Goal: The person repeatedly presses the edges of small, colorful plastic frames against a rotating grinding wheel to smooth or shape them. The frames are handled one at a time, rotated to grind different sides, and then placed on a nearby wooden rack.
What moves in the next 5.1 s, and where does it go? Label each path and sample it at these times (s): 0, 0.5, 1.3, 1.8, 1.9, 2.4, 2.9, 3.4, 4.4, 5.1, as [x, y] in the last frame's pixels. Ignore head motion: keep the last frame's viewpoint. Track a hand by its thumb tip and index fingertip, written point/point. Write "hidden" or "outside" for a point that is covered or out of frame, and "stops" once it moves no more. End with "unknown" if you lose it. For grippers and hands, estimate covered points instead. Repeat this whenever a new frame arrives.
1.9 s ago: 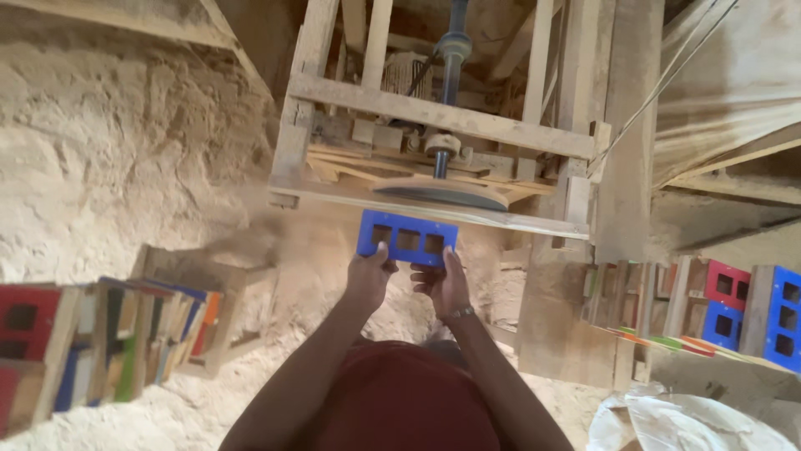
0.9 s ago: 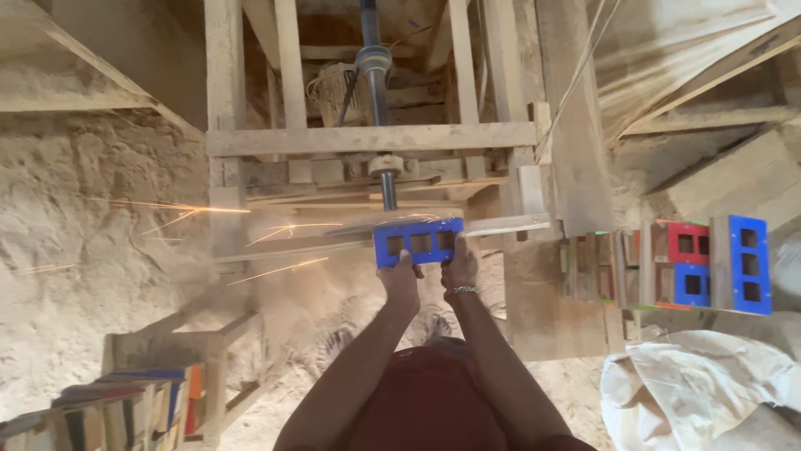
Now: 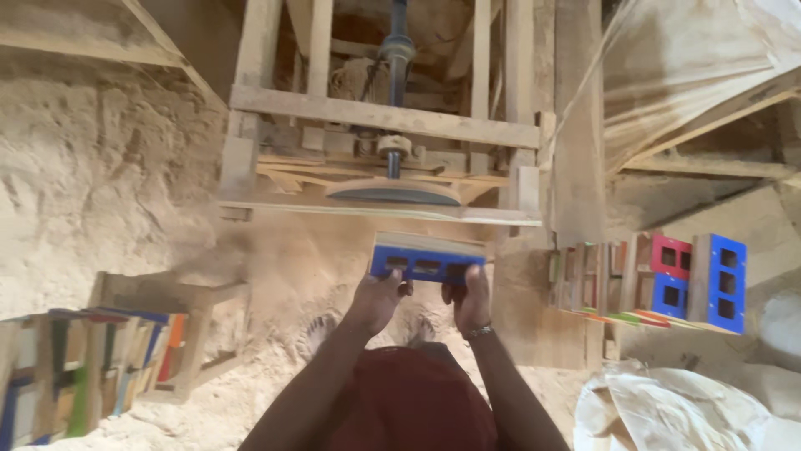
blue three-hole frame: [428, 262] [346, 218] [466, 243] [387, 266] [375, 255] [363, 243] [402, 247] [447, 245] [343, 217] [426, 224]
left hand: [397, 273]/[396, 263] [329, 221]/[332, 218] [425, 266]/[431, 270] [374, 259]/[382, 259] [363, 244]/[374, 249] [354, 232]/[360, 246] [395, 230]/[396, 242] [440, 231]/[437, 242] [329, 224]/[323, 211] [417, 232]/[405, 221]
right hand: [476, 266]/[458, 266] [389, 215]/[376, 233] [500, 234]/[504, 234] [402, 248]/[383, 266] [391, 238]/[377, 259] [379, 226]/[377, 250] [418, 227]/[414, 246] [464, 224]/[456, 248] [386, 216]/[372, 236] [472, 221]/[455, 242]

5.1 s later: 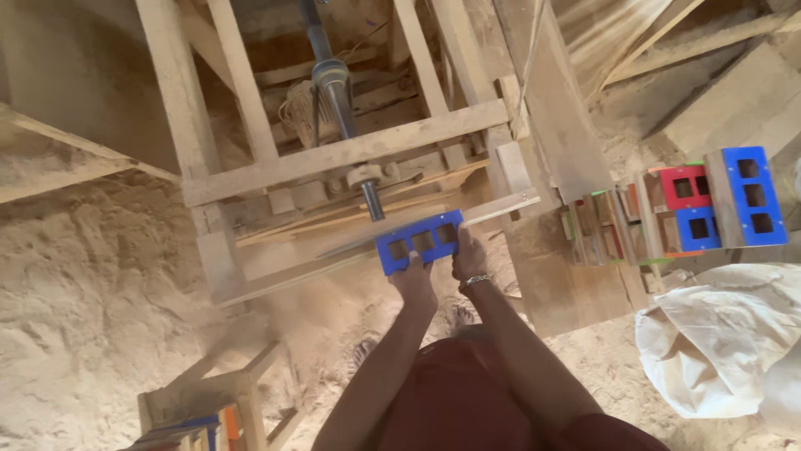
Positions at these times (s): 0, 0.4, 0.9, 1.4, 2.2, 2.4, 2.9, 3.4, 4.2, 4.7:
blue three-hole frame: [421, 242] [472, 216] [451, 349] [386, 282] [446, 253] [465, 245] [441, 318] [387, 262] [420, 232] [538, 213]
left hand: [414, 254]/[398, 245] [466, 229]/[452, 221] [437, 344]/[442, 326] [368, 272]/[378, 279] [428, 248]/[430, 253] [450, 238]/[450, 245] [447, 314]/[451, 308] [367, 277]/[370, 266] [407, 237]/[412, 236] [522, 229]/[525, 231]
right hand: [465, 223]/[457, 249] [517, 198]/[507, 225] [457, 324]/[463, 308] [390, 261]/[388, 283] [448, 241]/[453, 251] [465, 233]/[471, 232] [461, 325]/[463, 303] [426, 256]/[412, 257] [453, 219]/[450, 222] [629, 230]/[581, 217]

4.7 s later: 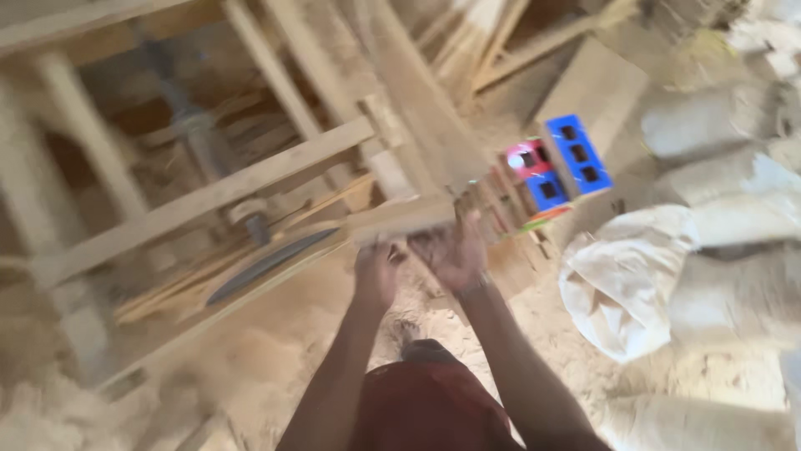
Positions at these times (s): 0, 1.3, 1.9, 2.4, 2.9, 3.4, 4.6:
blue three-hole frame: [400, 218] hidden hidden [551, 181] stops
red three-hole frame: outside outside outside [241, 415] [231, 363] [166, 349] [374, 381]
left hand: [384, 236]/[391, 237] outside outside [331, 404]/[275, 412] [255, 345]/[254, 344] [213, 337]/[215, 336] [386, 357]/[366, 337]
right hand: [474, 215]/[433, 213] [441, 247]/[450, 210] [282, 399]/[277, 376] [322, 370]/[310, 363] [310, 301]/[301, 307] [260, 294]/[267, 321] [396, 325]/[414, 318]

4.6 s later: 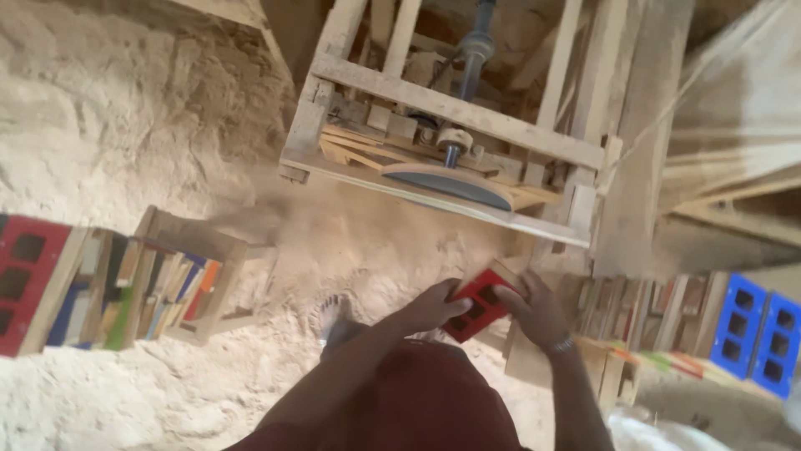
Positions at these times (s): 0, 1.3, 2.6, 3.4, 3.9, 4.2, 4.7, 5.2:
red three-hole frame: [479, 302] [466, 215] [362, 180] [499, 205] [492, 279] [418, 240] [409, 213] [494, 226]
left hand: [465, 301]/[457, 275] [458, 209]/[456, 220] [349, 184]/[349, 178] [482, 214]/[468, 202] [463, 286]/[444, 249] [408, 232]/[412, 232] [401, 203]/[400, 219] [483, 217]/[479, 228]
right hand: [502, 285]/[516, 293] [475, 210]/[474, 218] [407, 190]/[388, 206] [536, 214]/[519, 232] [503, 275]/[516, 272] [434, 225]/[420, 241] [426, 199]/[412, 222] [496, 223]/[497, 226]

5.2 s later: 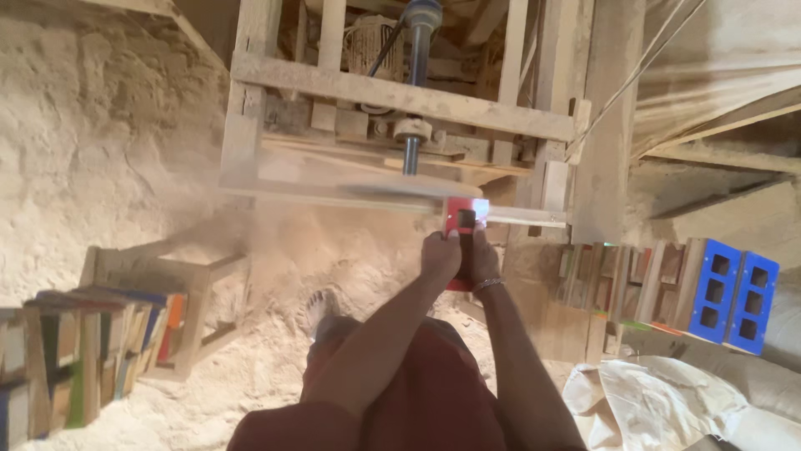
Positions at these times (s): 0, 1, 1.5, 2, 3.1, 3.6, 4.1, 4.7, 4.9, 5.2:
red three-hole frame: [466, 243] [395, 242] [368, 190] [431, 205] [759, 349] [758, 255] [759, 262] [760, 269] stops
red three-hole frame: outside outside outside outside hidden hidden outside [176, 280] [387, 275] [428, 281]
left hand: [454, 232]/[451, 242] [369, 243]/[379, 238] [353, 188]/[361, 191] [418, 208]/[423, 209] [526, 299]/[524, 291] [345, 323]/[340, 319] outside [157, 312]/[174, 303] [381, 295]/[392, 297] [399, 305]/[402, 305]
right hand: [469, 234]/[471, 234] [434, 245]/[419, 243] [403, 193]/[394, 194] [468, 208]/[458, 207] [761, 381]/[757, 356] [701, 252]/[712, 250] [454, 227]/[462, 214] [358, 324]/[358, 282] [420, 318]/[417, 280] [463, 306]/[453, 289]

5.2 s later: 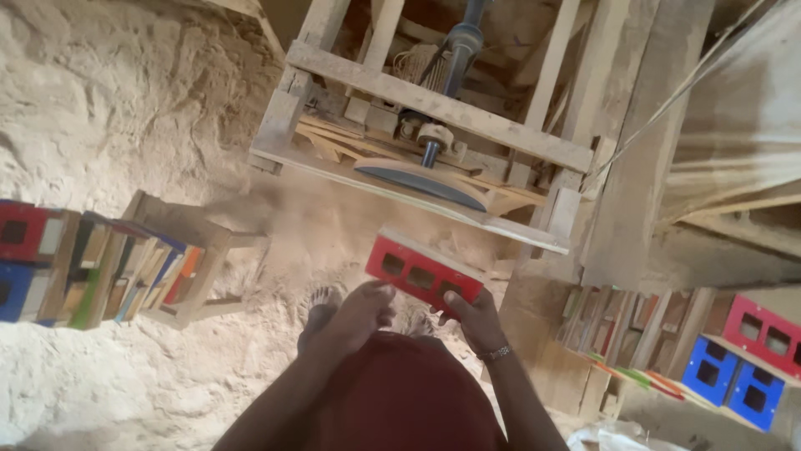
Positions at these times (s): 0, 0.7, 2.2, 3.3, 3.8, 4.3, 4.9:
red three-hole frame: [423, 274] [357, 193] [452, 304] [420, 250] [464, 254] [391, 266] [357, 193]
left hand: [389, 282]/[392, 285] [336, 190]/[339, 191] [425, 298]/[424, 287] [409, 227]/[409, 239] [456, 235]/[453, 245] [370, 260]/[376, 247] [340, 192]/[337, 185]
right hand: [444, 292]/[440, 278] [394, 196]/[373, 214] [468, 293]/[488, 297] [432, 234]/[429, 244] [478, 238]/[472, 245] [429, 266]/[437, 260] [394, 195]/[378, 216]

